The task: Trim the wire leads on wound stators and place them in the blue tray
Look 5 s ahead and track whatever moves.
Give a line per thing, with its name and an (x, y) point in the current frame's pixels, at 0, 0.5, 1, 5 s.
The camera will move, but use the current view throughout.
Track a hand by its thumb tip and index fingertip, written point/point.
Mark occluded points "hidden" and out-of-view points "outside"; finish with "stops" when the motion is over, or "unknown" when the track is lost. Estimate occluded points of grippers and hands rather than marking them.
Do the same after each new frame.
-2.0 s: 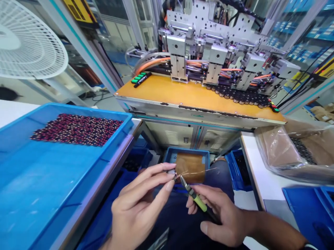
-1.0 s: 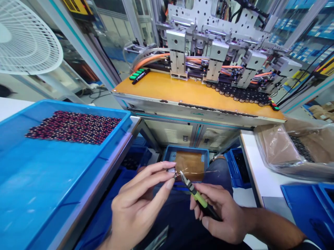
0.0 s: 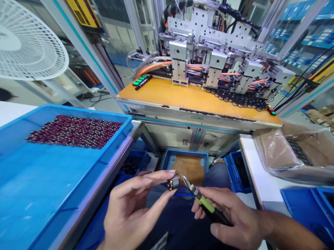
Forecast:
left hand: (166, 195)/(150, 185) (165, 197)/(150, 184) (165, 195)/(150, 182) outside
right hand: (214, 233)/(198, 190) (206, 229)/(187, 192) (201, 219)/(187, 208) unknown

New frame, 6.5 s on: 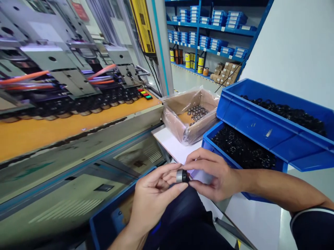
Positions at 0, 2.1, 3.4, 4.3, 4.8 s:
silver stator core: (180, 176) (179, 179) (187, 179) (193, 176) (196, 168)
black plastic end cap: (185, 176) (175, 180) (184, 179) (191, 174) (195, 171)
black plastic end cap: hidden hidden (192, 179) (193, 172) (197, 164)
left hand: (189, 182)/(180, 166) (187, 187)/(183, 174) (194, 186)/(187, 170) (188, 179)/(189, 164) (195, 171)/(197, 158)

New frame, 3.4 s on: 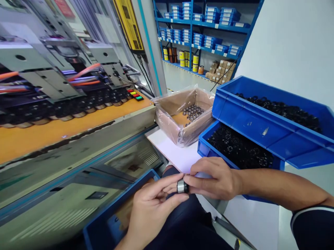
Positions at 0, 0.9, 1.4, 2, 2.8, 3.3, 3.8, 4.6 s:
silver stator core: (181, 187) (187, 184) (190, 175) (112, 137) hidden hidden hidden hidden
black plastic end cap: (177, 187) (185, 182) (189, 178) hidden hidden hidden hidden hidden
black plastic end cap: (186, 187) (187, 179) (191, 171) hidden hidden hidden hidden hidden
left hand: (190, 193)/(181, 176) (182, 187)/(183, 170) (189, 177)/(191, 164) (114, 140)/(117, 137) (186, 111)/(184, 107) unknown
right hand: (189, 192)/(187, 181) (193, 186)/(190, 181) (196, 183)/(187, 173) (191, 170)/(182, 161) (216, 151)/(211, 154) (219, 151)/(211, 153) (221, 152)/(216, 152) (194, 155)/(189, 155)

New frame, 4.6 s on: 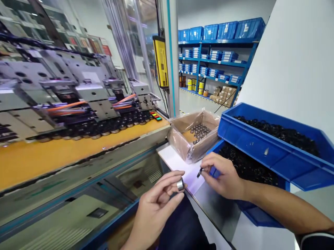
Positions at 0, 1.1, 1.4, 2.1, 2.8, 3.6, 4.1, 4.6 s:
silver stator core: (180, 185) (194, 195) (192, 192) (190, 194) (191, 197) (188, 202) (192, 196) (182, 193)
black plastic end cap: (200, 172) (199, 193) (196, 193) (194, 195) (194, 198) (187, 198) (190, 195) (179, 195)
left hand: (180, 190)/(181, 180) (201, 202)/(196, 187) (199, 197)/(191, 183) (196, 204)/(192, 186) (197, 207)/(193, 187) (193, 206)/(190, 201) (201, 206)/(191, 193) (190, 198)/(185, 186)
right hand: (205, 168)/(201, 168) (202, 190)/(200, 191) (201, 193)/(196, 188) (197, 199)/(195, 190) (197, 202)/(195, 192) (220, 164)/(215, 150) unknown

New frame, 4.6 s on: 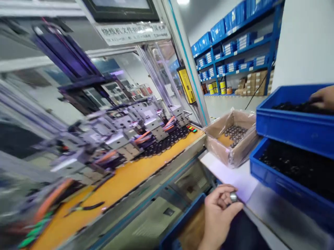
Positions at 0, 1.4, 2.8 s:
silver stator core: (233, 198) (241, 208) (242, 205)
black plastic end cap: (231, 199) (242, 204) (253, 206)
black plastic end cap: hidden (247, 209) (240, 199)
left hand: (243, 204)/(235, 191) (258, 217)/(246, 195) (243, 202)/(239, 184)

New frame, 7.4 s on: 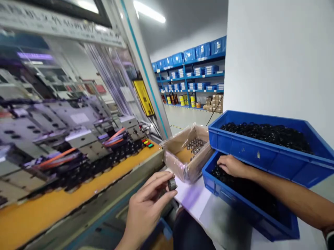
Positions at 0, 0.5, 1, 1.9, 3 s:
silver stator core: (172, 185) (179, 238) (179, 233) (178, 234) (178, 240)
left hand: (173, 189)/(173, 177) (185, 247)/(179, 223) (188, 238)/(180, 218) (187, 243)/(181, 219) (186, 245)/(179, 224)
right hand: (220, 166)/(218, 168) (186, 236)/(183, 237) (188, 232)/(183, 228) (187, 238)/(182, 229) (187, 243)/(181, 231)

